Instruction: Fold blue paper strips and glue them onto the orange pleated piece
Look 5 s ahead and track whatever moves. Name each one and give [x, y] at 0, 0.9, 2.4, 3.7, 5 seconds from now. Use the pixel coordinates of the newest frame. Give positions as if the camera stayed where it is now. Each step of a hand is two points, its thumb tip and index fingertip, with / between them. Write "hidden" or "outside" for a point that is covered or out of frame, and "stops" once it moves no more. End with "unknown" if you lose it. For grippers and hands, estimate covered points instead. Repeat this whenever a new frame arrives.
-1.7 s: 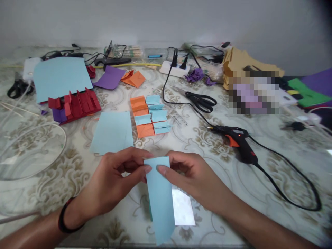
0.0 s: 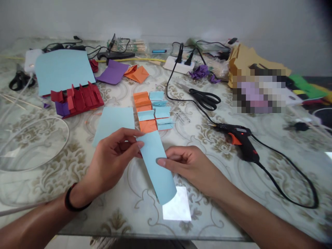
light blue paper sheet: [158, 167] [154, 151] [152, 152] [162, 177] [163, 184]
left hand: [145, 143]/[145, 136] [155, 155]/[150, 165] [150, 147]/[144, 158] [151, 152]/[147, 163] [155, 161]/[155, 169]
right hand: [156, 161]/[160, 168] [158, 154]/[164, 165] [158, 158]/[160, 169] [158, 157]/[170, 175] [157, 159]/[162, 169]

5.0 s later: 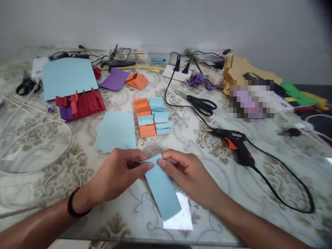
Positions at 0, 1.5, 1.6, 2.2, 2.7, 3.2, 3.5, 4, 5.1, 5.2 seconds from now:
light blue paper sheet: [161, 187] [142, 164] [137, 157] [146, 146] [146, 156] [151, 176] [153, 180] [148, 161] [175, 145] [161, 159]
left hand: [154, 164]/[154, 172] [126, 131]/[123, 137] [120, 125]/[117, 131] [123, 125]/[117, 129] [141, 150]/[139, 150] [151, 170]/[153, 174] [152, 175]/[153, 180] [140, 155]/[139, 160] [145, 162]/[143, 149] [155, 175]/[151, 165]
right hand: [156, 163]/[161, 173] [158, 168]/[164, 168] [162, 164]/[167, 166] [177, 149]/[170, 149] [167, 156]/[166, 147] [157, 171]/[156, 172] [164, 177]/[163, 181] [173, 157]/[172, 148] [193, 138]/[191, 141] [176, 148]/[175, 149]

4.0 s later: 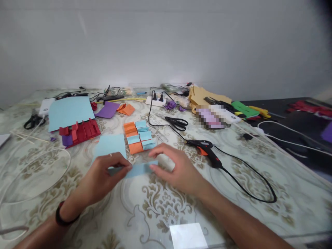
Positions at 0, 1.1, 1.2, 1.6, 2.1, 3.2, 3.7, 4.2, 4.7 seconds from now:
light blue paper sheet: [135, 169] [152, 154] [144, 166] [139, 176] [138, 177] [127, 172] [137, 177] [136, 190] [145, 190]
left hand: [129, 166]/[128, 170] [132, 170]/[131, 161] [140, 180]/[138, 174] [143, 193]/[145, 160] [143, 197]/[147, 162] [136, 174]/[140, 164] [134, 170]/[130, 176] [141, 183]/[137, 183] [136, 171]/[134, 174]
right hand: [152, 164]/[150, 157] [162, 148]/[163, 151] [152, 156]/[153, 158] [146, 164]/[149, 166] [145, 165]/[147, 169] [141, 180]/[135, 165] [143, 176]/[136, 172] [137, 182]/[141, 182] [141, 178]/[146, 179]

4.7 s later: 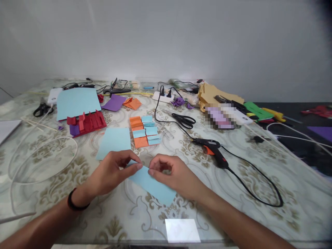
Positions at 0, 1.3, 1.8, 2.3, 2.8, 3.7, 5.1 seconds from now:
light blue paper sheet: [150, 183] [145, 169] [144, 176] [156, 154] [144, 161] [139, 162] [145, 171]
left hand: [142, 164]/[139, 167] [138, 166]/[140, 167] [133, 175]/[140, 177] [130, 158]/[132, 158] [145, 174]/[144, 176] [140, 167]/[144, 172] [140, 164]/[144, 166]
right hand: [147, 171]/[151, 172] [153, 166]/[153, 169] [152, 173]/[151, 177] [164, 150]/[165, 152] [152, 158]/[153, 159] [147, 169]/[143, 162] [153, 176]/[149, 177]

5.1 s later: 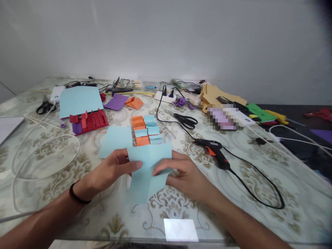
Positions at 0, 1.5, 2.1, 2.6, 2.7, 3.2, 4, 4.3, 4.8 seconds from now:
light blue paper sheet: [148, 170] [151, 175] [152, 176] [153, 181] [153, 181] [149, 171] [149, 163] [148, 160] [145, 156]
left hand: [143, 163]/[146, 165] [142, 161]/[144, 156] [142, 162]/[145, 156] [142, 163]/[147, 158] [142, 162]/[147, 157] [139, 156]/[142, 152] [145, 164]/[140, 173] [143, 161]/[137, 171] [142, 157]/[136, 167]
right hand: [155, 175]/[152, 176] [154, 165]/[154, 165] [153, 165]/[154, 165] [155, 158]/[165, 170] [155, 158]/[163, 168] [153, 162]/[156, 169] [151, 163]/[159, 169] [151, 163]/[157, 169] [150, 165]/[155, 175]

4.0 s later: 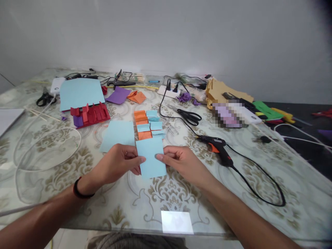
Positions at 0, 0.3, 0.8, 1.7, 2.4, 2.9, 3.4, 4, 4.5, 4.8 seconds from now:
light blue paper sheet: [151, 158] [150, 155] [148, 151] [154, 163] [155, 171] [155, 173] [152, 179] [147, 173] [148, 167] [150, 174]
left hand: [147, 159]/[142, 167] [145, 155]/[139, 165] [145, 152]/[138, 161] [149, 158]/[148, 159] [149, 163]/[146, 165] [148, 165]/[148, 165] [147, 159]/[144, 166] [142, 154]/[141, 159] [141, 151]/[138, 158] [146, 164]/[150, 167]
right hand: [154, 157]/[162, 164] [154, 158]/[159, 164] [153, 160]/[158, 170] [158, 152]/[165, 166] [157, 156]/[163, 169] [155, 156]/[161, 165] [150, 166]/[154, 169] [155, 163]/[158, 166] [159, 156]/[159, 156] [157, 166]/[157, 167]

